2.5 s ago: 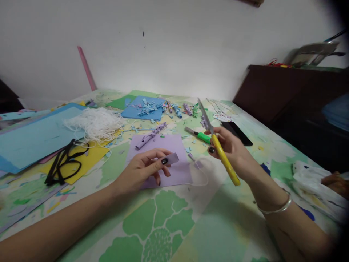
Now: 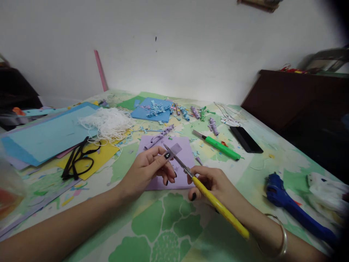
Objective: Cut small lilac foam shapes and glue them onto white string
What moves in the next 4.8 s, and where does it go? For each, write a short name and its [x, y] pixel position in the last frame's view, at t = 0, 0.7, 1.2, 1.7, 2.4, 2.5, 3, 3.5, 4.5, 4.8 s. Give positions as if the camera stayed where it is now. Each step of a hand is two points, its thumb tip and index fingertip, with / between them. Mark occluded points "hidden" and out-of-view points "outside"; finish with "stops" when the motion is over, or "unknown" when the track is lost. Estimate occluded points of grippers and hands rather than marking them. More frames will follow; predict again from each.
scissors with yellow and red handles: [200, 184] [202, 176] [207, 162] [195, 181] [198, 176] [202, 170] [199, 174] [205, 174] [192, 181] [192, 182]
small lilac foam piece: [173, 151] [169, 157] [167, 154] [172, 166] [172, 163] [175, 169] [184, 181] [186, 183] [173, 165] [173, 165]
left hand: [173, 155]/[169, 160] [170, 152]/[170, 157] [172, 156]/[172, 156] [175, 169]/[179, 169] [178, 167]/[176, 173] [180, 173]/[176, 182] [184, 187]/[184, 193] [188, 190]/[188, 195] [179, 165]/[179, 168] [177, 166]/[179, 168]
right hand: [183, 193]/[189, 188] [189, 184]/[198, 179] [195, 170]/[203, 157] [188, 187]/[189, 171] [188, 182]/[191, 172] [191, 175]/[191, 167] [189, 186]/[188, 170] [193, 187]/[191, 171] [185, 188]/[187, 173] [184, 186]/[188, 173]

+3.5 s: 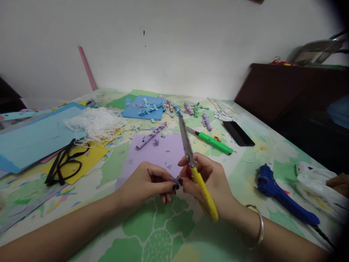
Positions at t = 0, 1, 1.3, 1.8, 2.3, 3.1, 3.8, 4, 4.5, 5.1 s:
scissors with yellow and red handles: [194, 170] [183, 178] [183, 178] [184, 179] [185, 179] [189, 173] [183, 178] [183, 178] [184, 177] [186, 175]
small lilac foam piece: [176, 180] [162, 163] [162, 163] [160, 161] [158, 159] [157, 155] [160, 161] [161, 161] [161, 157] [157, 157]
left hand: [179, 187]/[178, 192] [168, 163]/[169, 166] [167, 163]/[169, 166] [162, 166]/[164, 166] [157, 166]/[159, 168] [162, 159]/[162, 146] [167, 163]/[161, 157] [166, 163]/[161, 157] [163, 161]/[158, 153] [161, 158]/[153, 156]
right hand: [183, 184]/[180, 168] [176, 185]/[178, 171] [175, 183]/[179, 170] [177, 184]/[181, 173] [178, 185]/[182, 174] [178, 180]/[185, 167] [177, 183]/[180, 168] stops

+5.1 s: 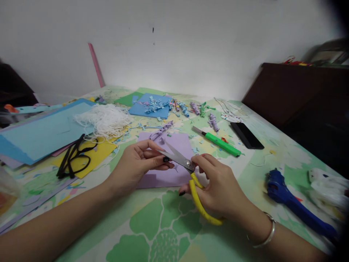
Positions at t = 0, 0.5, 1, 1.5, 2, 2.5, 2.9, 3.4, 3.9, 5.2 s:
left hand: [171, 157]/[162, 154] [173, 163]/[165, 157] [171, 165]/[167, 160] [171, 162]/[167, 159] [172, 159]/[166, 156] [172, 162]/[167, 158] [172, 161]/[167, 158] [171, 162]/[167, 158] [168, 162]/[163, 148] [166, 163]/[157, 144]
right hand: [185, 183]/[190, 170] [185, 184]/[189, 170] [185, 184]/[188, 170] [183, 185]/[188, 173] [183, 185]/[190, 170] [185, 185]/[189, 171] [184, 184]/[188, 171] [183, 185]/[188, 171] [185, 185]/[190, 174] [186, 188]/[190, 179]

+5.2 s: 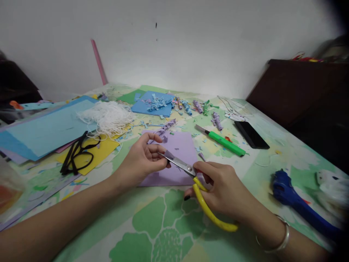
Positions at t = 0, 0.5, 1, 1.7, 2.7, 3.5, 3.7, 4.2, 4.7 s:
small lilac foam piece: [169, 156] [169, 156] [169, 153] [168, 155] [171, 150] [169, 147] [169, 148] [170, 148] [172, 150]
left hand: [169, 162]/[160, 142] [170, 162]/[162, 141] [171, 158]/[163, 140] [167, 160]/[160, 139] [173, 157]/[172, 143] [171, 150]/[170, 152] [169, 151]/[167, 159] [170, 152]/[167, 158] [173, 153]/[170, 158]
right hand: [190, 187]/[194, 178] [188, 189]/[194, 179] [189, 185]/[196, 180] [191, 186]/[194, 177] [187, 198]/[198, 190] [182, 198]/[189, 189] [181, 199]/[188, 190] [180, 196]/[196, 189] [182, 194]/[198, 190]

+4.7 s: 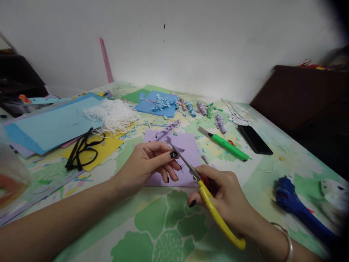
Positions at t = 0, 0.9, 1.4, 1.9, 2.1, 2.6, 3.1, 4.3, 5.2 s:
scissors with yellow and red handles: [202, 185] [202, 185] [204, 184] [207, 176] [208, 170] [205, 172] [205, 171] [222, 159] [313, 137]
small lilac foam piece: [178, 151] [177, 152] [175, 152] [173, 152] [184, 165] [191, 173] [186, 171] [142, 146] hidden
left hand: [179, 154]/[176, 159] [176, 155]/[176, 160] [175, 154]/[174, 155] [174, 154]/[172, 153] [186, 167]/[184, 169] [193, 179]/[192, 174] [191, 177]/[194, 179] [143, 146]/[142, 145] [185, 169]/[187, 169]
right hand: [186, 195]/[202, 193] [186, 195]/[197, 191] [187, 193]/[196, 189] [193, 182]/[203, 182] [194, 174]/[198, 169] [192, 175]/[198, 173] [193, 174]/[195, 170] [208, 162]/[210, 159] [321, 131]/[294, 133]

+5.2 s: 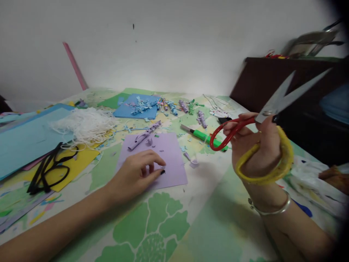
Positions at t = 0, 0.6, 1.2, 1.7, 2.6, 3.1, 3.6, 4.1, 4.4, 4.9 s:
scissors with yellow and red handles: [263, 122] [250, 124] [216, 138] [203, 153] [191, 166] [186, 169] [187, 171] [189, 172] [190, 173] [193, 162]
small lilac foam offcut: [149, 143] [149, 143] [154, 140] [183, 157] [164, 151] [164, 154] [165, 153] [161, 155] [160, 155] [159, 149]
left hand: [162, 169]/[165, 170] [182, 161]/[186, 163] [156, 137]/[154, 136] [184, 161]/[180, 161] [170, 154]/[168, 152] [171, 154]/[168, 156] [169, 157]/[168, 155] [162, 161]/[165, 159] [160, 162]/[162, 159] [161, 152]/[161, 150]
right hand: [268, 115]/[248, 121] [245, 120]/[236, 120] [205, 136]/[205, 134] [186, 163]/[189, 147] [181, 171]/[185, 164] [180, 175]/[180, 161] [181, 173]/[181, 165] [181, 174]/[183, 167] [183, 174]/[184, 167] [183, 169]/[192, 163]

